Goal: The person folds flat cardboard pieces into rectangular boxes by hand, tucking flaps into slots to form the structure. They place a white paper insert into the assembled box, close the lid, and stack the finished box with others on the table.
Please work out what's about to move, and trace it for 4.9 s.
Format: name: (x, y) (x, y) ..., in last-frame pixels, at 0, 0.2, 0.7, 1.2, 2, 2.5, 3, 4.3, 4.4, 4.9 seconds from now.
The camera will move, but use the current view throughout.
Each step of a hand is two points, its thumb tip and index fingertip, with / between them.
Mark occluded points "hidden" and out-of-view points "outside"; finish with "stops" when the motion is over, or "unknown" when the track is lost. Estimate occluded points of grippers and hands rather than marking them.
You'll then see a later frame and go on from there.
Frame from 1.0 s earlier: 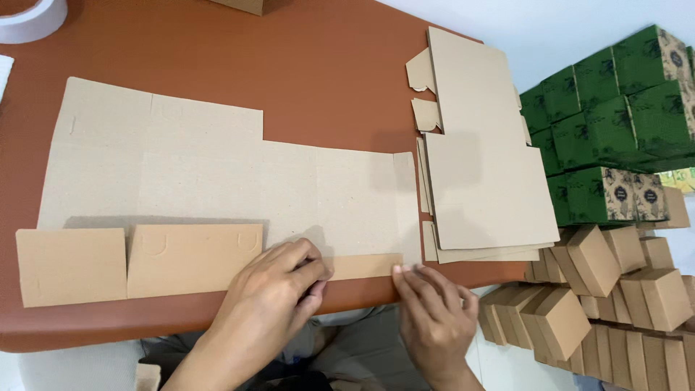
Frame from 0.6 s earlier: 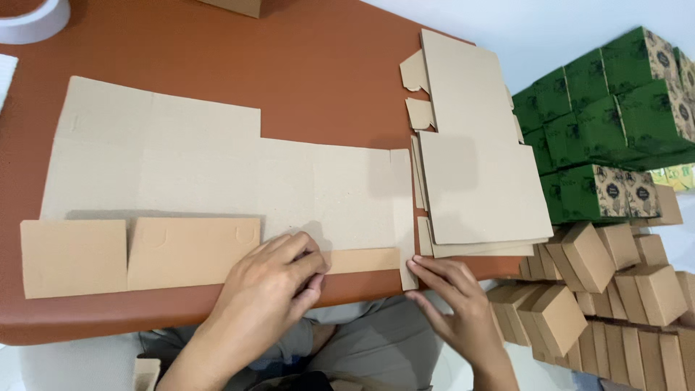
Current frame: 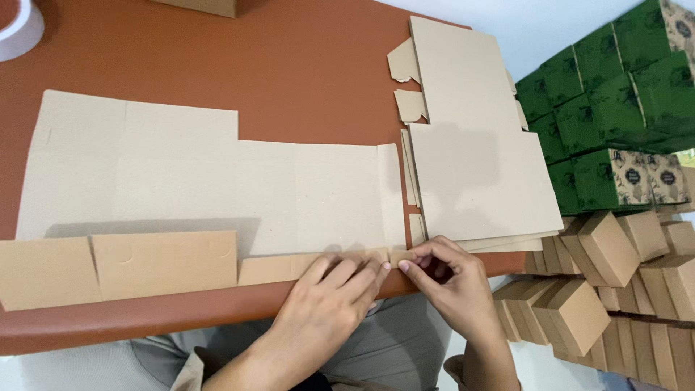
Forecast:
flat brown cardboard box blank: (213, 204) (214, 202) (223, 196) (220, 200) (399, 313) (293, 230) (232, 236) (218, 229) (219, 231) (214, 229)
left hand: (374, 296)/(386, 262) (382, 301)/(388, 258) (379, 283)/(380, 274) (396, 294)/(395, 230) outside outside (267, 316)/(303, 284) (345, 285)/(357, 247) stops
right hand: (403, 263)/(405, 265) (402, 264)/(407, 245) (397, 283)/(391, 267) (426, 283)/(416, 260) (426, 267)/(415, 244) (403, 262)/(397, 265) (335, 316)/(331, 296) (385, 256)/(394, 246) (378, 270)/(368, 260) (391, 269)/(395, 271)

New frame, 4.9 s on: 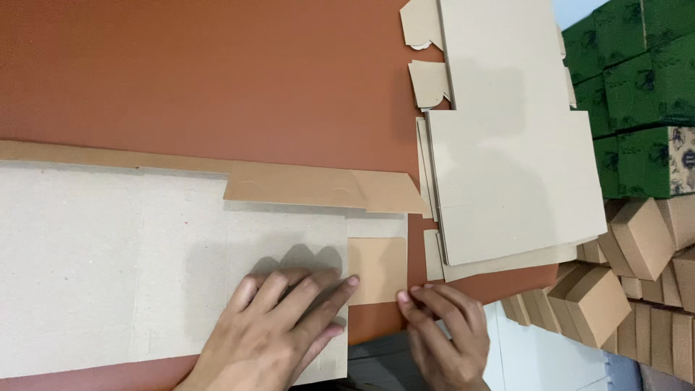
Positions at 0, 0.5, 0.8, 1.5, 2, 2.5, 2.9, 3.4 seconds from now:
flat brown cardboard box blank: (179, 266) (187, 264) (188, 266) (182, 247) (173, 242) (151, 250) (127, 269) (122, 272)
left hand: (340, 325)/(354, 279) (261, 383)/(288, 305) (244, 343)/(264, 319) (239, 285)/(206, 302) (199, 295)/(229, 263) (201, 310)/(217, 274) outside/(66, 294) (132, 385)/(65, 292)
right hand: (400, 299)/(404, 303) (372, 326)/(357, 306) (348, 321)/(339, 306) (341, 286)/(357, 278) (329, 324)/(308, 307) (235, 332)/(204, 321) (193, 376)/(181, 314) (201, 352)/(186, 326)

